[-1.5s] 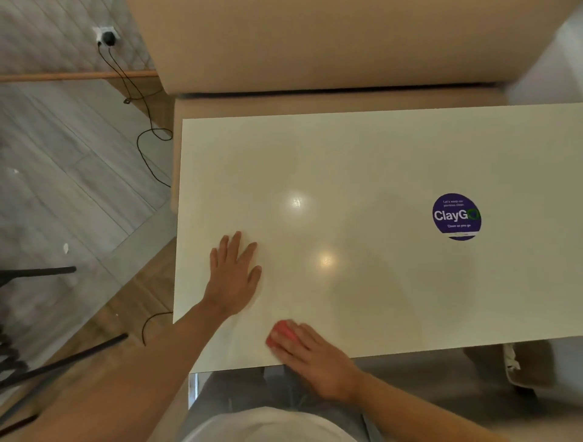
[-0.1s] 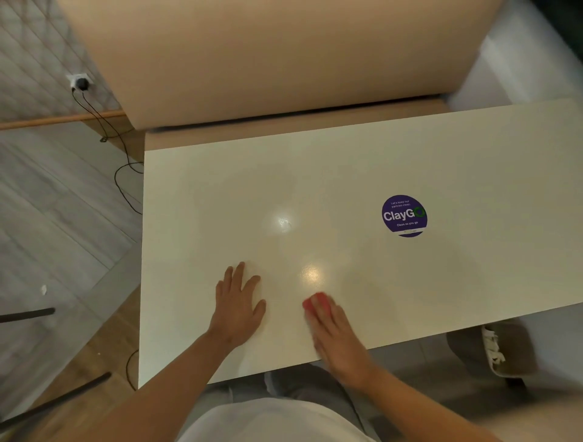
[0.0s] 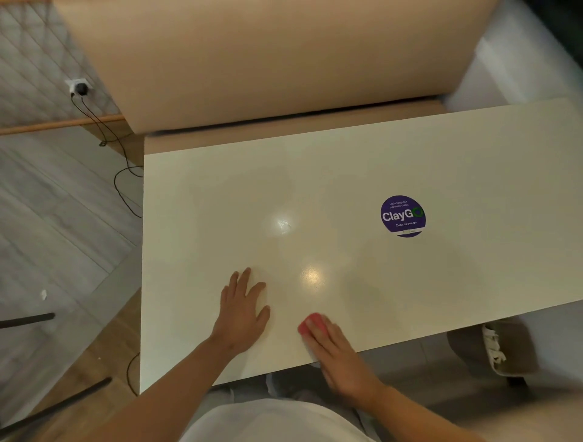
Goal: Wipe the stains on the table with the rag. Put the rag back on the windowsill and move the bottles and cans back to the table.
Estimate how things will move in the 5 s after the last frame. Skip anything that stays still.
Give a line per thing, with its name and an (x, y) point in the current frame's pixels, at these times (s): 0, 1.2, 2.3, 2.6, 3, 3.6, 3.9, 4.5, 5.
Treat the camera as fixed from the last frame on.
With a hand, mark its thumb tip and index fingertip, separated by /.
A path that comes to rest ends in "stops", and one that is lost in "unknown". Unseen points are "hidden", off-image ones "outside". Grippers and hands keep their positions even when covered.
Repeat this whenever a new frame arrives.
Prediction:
red rag: (312, 325) (317, 276) outside outside outside outside outside stops
left hand: (266, 306)/(261, 285) (310, 255)/(316, 252) outside outside outside outside outside outside outside
right hand: (325, 359)/(307, 325) (324, 276)/(324, 256) outside outside outside outside outside outside outside

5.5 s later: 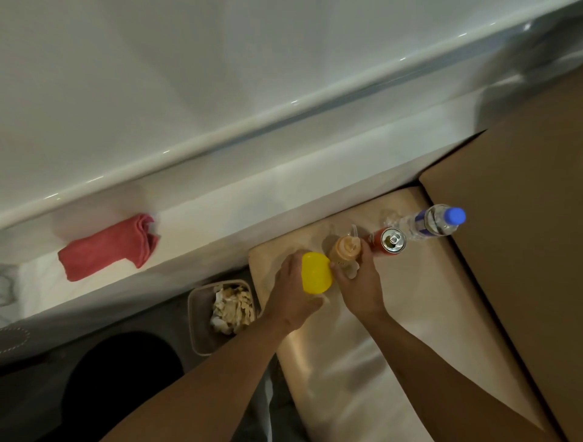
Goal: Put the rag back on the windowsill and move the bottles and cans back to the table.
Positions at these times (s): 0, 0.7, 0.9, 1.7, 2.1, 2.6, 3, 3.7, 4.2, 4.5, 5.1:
jar with yellow lid: (315, 273) (258, 319) (180, 380) outside outside outside stops
small orange sauce bottle: (345, 250) (331, 289) (294, 319) outside outside outside stops
red soda can: (386, 242) (386, 242) (386, 242) (386, 242) (386, 242) (386, 242) (386, 242) (386, 242) (385, 243) (383, 243) (301, 309)
clear water bottle with blue cap: (432, 221) (432, 221) (432, 221) (432, 221) (432, 221) (432, 221) (432, 221) (432, 221) (429, 223) (425, 225) (412, 261)
left hand: (323, 302)/(307, 251) (274, 351)/(248, 293) (208, 421)/(180, 340) outside outside unknown
right hand: (330, 263)/(353, 238) (315, 303)/(327, 277) (276, 349)/(289, 301) outside outside outside outside/(118, 435) (448, 254)/(456, 228) (421, 221)/(438, 206) (414, 225)/(430, 213) (404, 262)/(408, 239)

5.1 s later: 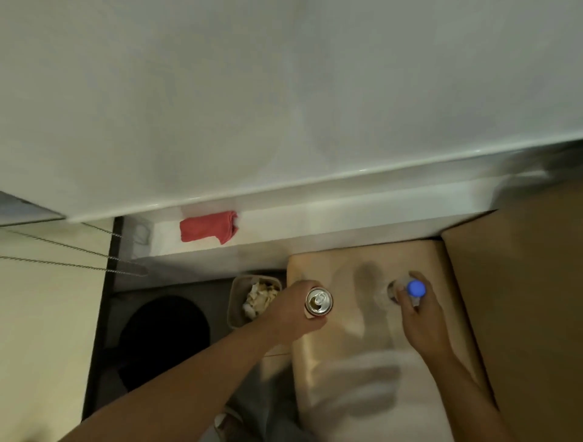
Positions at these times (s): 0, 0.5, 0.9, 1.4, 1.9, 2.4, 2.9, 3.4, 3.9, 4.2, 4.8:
red soda can: (318, 303) (111, 375) outside outside stops
clear water bottle with blue cap: (408, 292) (214, 405) outside outside outside outside stops
left hand: (327, 316)/(323, 296) (111, 417)/(109, 371) outside outside outside outside outside outside outside outside outside
right hand: (398, 287)/(407, 274) outside/(196, 378) outside outside outside outside outside outside outside outside outside

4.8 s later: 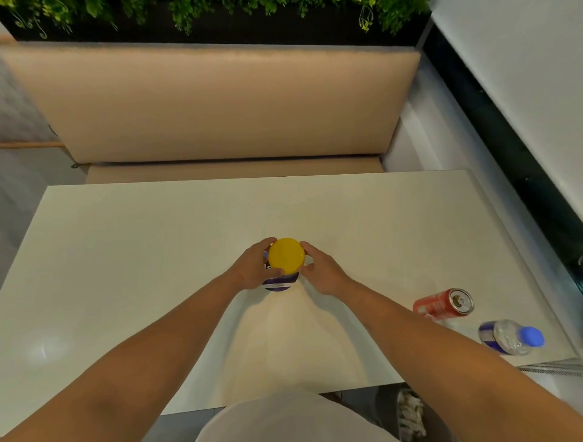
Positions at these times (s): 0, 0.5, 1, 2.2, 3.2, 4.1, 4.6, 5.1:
small orange sauce bottle: (413, 337) (413, 337) (413, 337) (371, 285) (330, 251) (345, 255) stops
left hand: (284, 275)/(275, 242) (322, 273)/(319, 246) (401, 332)/(396, 304) (374, 294)/(372, 280) (329, 254)/(326, 241) (356, 256)/(354, 233) (453, 317)/(456, 281) (460, 320)/(466, 296)
right hand: (298, 268)/(297, 247) (371, 278)/(370, 259) (455, 342)/(454, 322) (380, 297)/(376, 278) (338, 257)/(332, 246) (409, 270)/(405, 251) (516, 331)/(521, 304) (479, 335)/(498, 316)

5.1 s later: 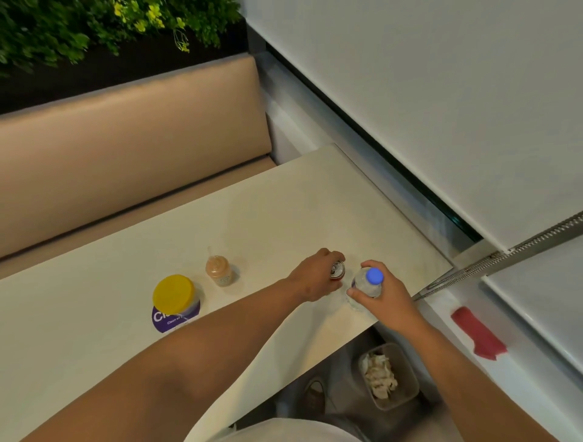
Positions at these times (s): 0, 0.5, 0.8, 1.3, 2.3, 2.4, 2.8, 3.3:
red soda can: (335, 272) (283, 266) (256, 253) (252, 251) (257, 249) stops
clear water bottle with blue cap: (367, 285) (323, 267) (293, 242) (282, 230) (288, 224) stops
left hand: (339, 284)/(340, 260) (279, 274)/(290, 251) (255, 252)/(263, 234) (251, 251)/(258, 233) (256, 246)/(263, 230) stops
right hand: (349, 293)/(360, 268) (311, 273)/(314, 252) (281, 247)/(285, 227) (271, 232)/(276, 214) (276, 229)/(281, 207) (277, 228)/(281, 208) (278, 229)/(280, 205) (280, 230)/(281, 201)

